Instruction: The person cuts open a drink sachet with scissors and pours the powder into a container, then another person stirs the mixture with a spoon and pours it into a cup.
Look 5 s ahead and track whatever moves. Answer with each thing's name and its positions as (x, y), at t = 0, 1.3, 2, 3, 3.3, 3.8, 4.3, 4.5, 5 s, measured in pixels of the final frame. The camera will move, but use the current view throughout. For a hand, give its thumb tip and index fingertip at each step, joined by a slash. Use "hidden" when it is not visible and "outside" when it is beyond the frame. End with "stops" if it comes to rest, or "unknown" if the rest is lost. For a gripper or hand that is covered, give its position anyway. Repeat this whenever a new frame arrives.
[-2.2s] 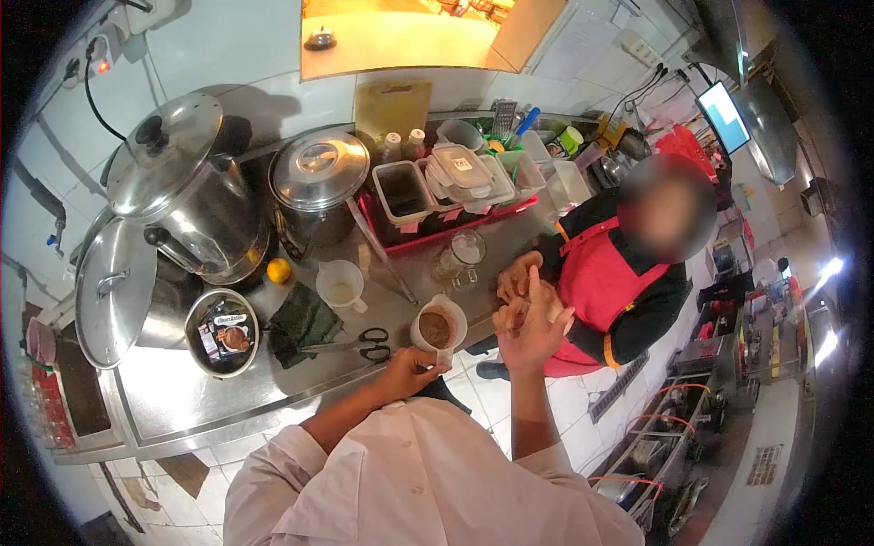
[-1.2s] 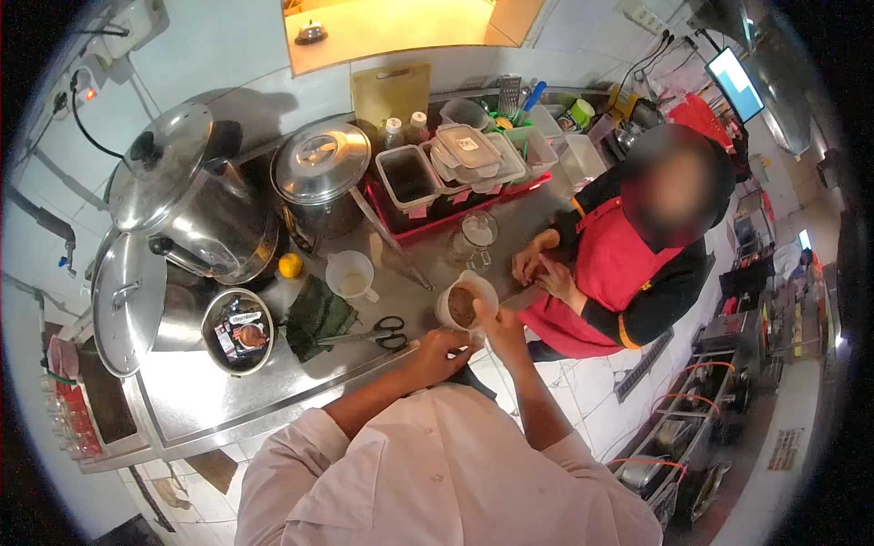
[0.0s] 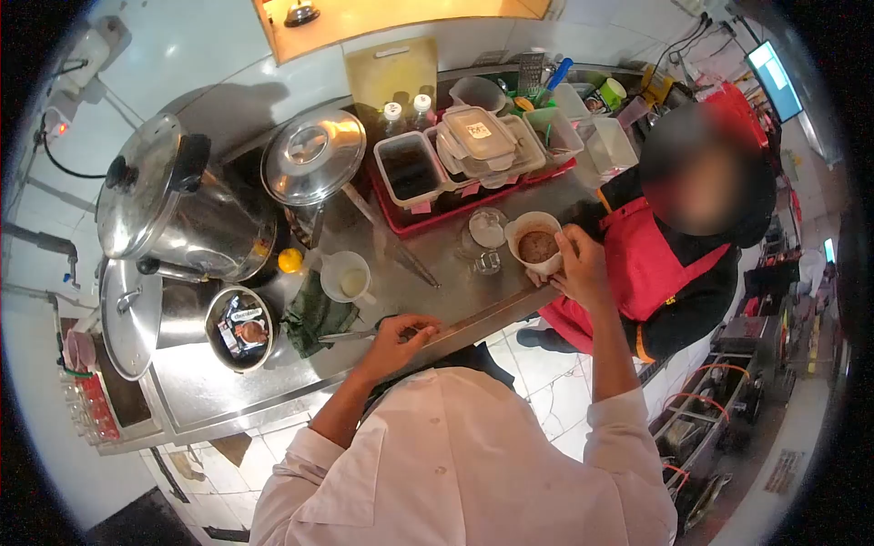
plastic measuring jug with chocolate mix: (534, 242) (523, 221) hidden (527, 223) (531, 243) (448, 295) (402, 321) (342, 347) (317, 339)
left hand: (433, 331)/(438, 325) (399, 341)/(404, 335) (398, 345)/(402, 339) (398, 346)/(402, 343) (415, 344)/(418, 340) (450, 347)/(452, 338) (371, 340)/(372, 361) (307, 361)/(320, 381) (289, 370)/(301, 380)
right hand: (560, 238)/(565, 246) (526, 206)/(539, 205) (495, 217)/(499, 211) (541, 217)/(551, 222) (561, 251)/(561, 264) (470, 326)/(466, 332) (413, 370)/(410, 366) (399, 318)/(403, 316) (354, 293)/(364, 297)

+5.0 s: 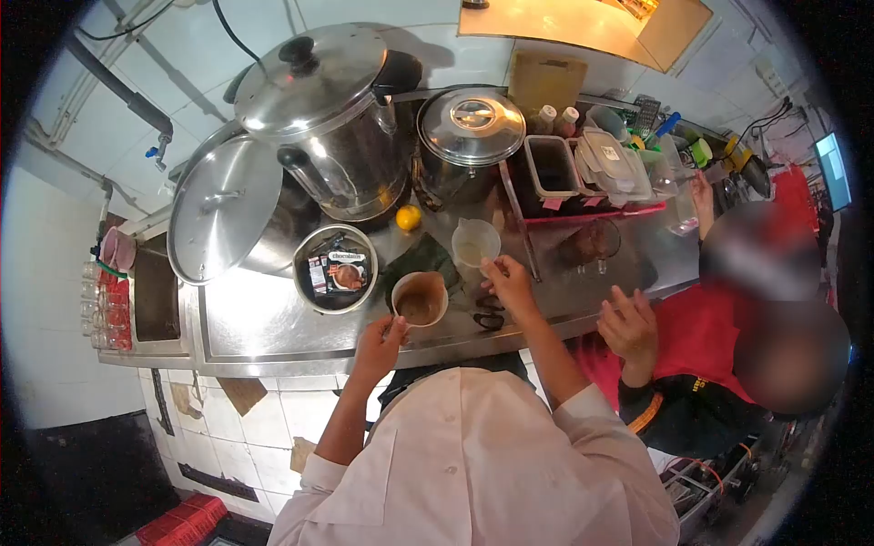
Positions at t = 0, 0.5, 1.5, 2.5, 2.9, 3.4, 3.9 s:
plastic measuring jug with chocolate mix: (419, 299) (433, 300) (591, 302) (499, 277) stops
left hand: (402, 317)/(406, 332) (411, 319)/(411, 334) (547, 335)/(549, 329) (490, 328)/(492, 328) (436, 327)/(433, 329) (428, 333)/(424, 331) (426, 331)/(422, 330)
right hand: (484, 260)/(487, 269) (506, 277)/(514, 276) (539, 357)/(543, 355) (543, 360)/(544, 360) stops

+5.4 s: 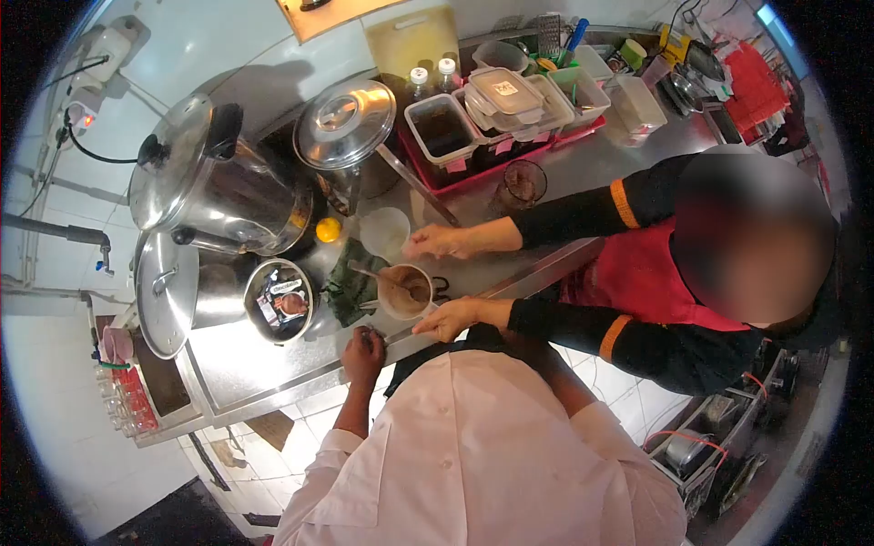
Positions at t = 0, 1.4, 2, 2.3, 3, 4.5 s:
left hand: (374, 333)/(369, 331) (364, 339)/(361, 339) (334, 356)/(328, 353) (332, 356)/(326, 353) (335, 357)/(327, 353) (357, 402)/(348, 389)
right hand: (422, 325)/(407, 324) (478, 327)/(487, 329) (480, 277)/(489, 288) (478, 276)/(485, 285) (478, 278)/(485, 287) (478, 284)/(485, 290)

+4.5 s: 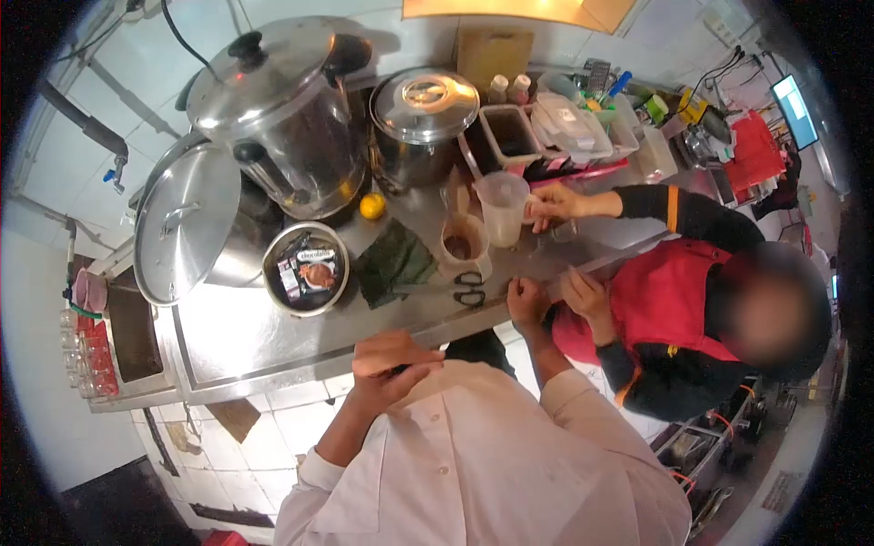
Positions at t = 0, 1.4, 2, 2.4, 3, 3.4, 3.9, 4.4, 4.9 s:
plastic measuring jug with chocolate mix: (463, 244) (453, 242) (450, 234) (467, 240) (467, 240) (437, 241) (418, 265) (400, 282) (405, 285)
clear plastic measuring jug: (503, 207) (460, 194) (495, 207) (499, 231) (502, 233) (500, 240) (460, 222) (448, 224) (448, 224)
metal spoon: (463, 212) (463, 212) (463, 212) (463, 212) (463, 212) (463, 212) (463, 212) (409, 276) (396, 279)
left hand: (439, 370)/(434, 354) (468, 263)/(471, 271) (452, 257)/(458, 260) (468, 268)/(469, 272) (463, 269)/(466, 276) (426, 275)/(431, 279) (397, 299)/(405, 304) (372, 308)/(378, 302) (370, 304)/(374, 298)
right hand: (513, 284)/(517, 291) (484, 206)/(480, 206) (515, 214)/(522, 224) (499, 226)/(515, 222) (494, 218)/(514, 214) (516, 237)/(522, 248) (497, 232)/(500, 235) (442, 265)/(435, 263) (421, 293)/(421, 289)

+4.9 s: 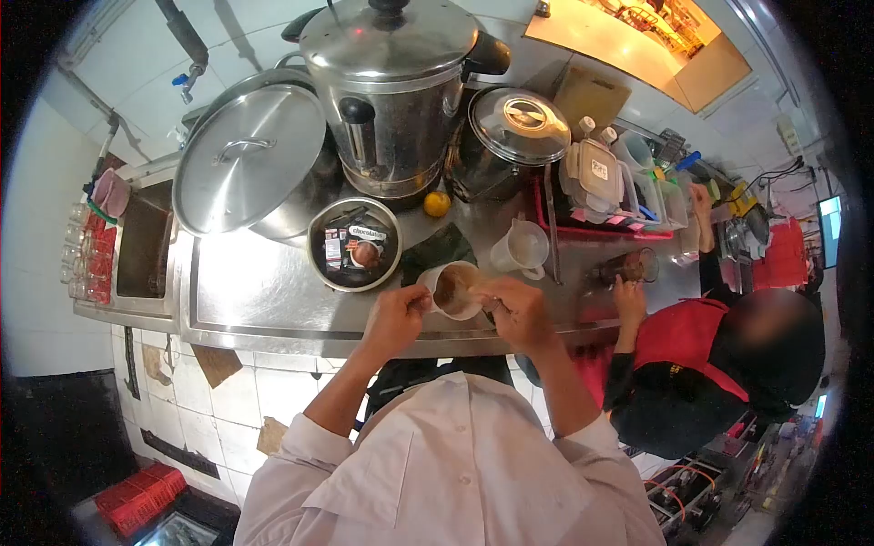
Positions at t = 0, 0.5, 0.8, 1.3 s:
metal spoon: (468, 287) (469, 288) (471, 294) (469, 313)

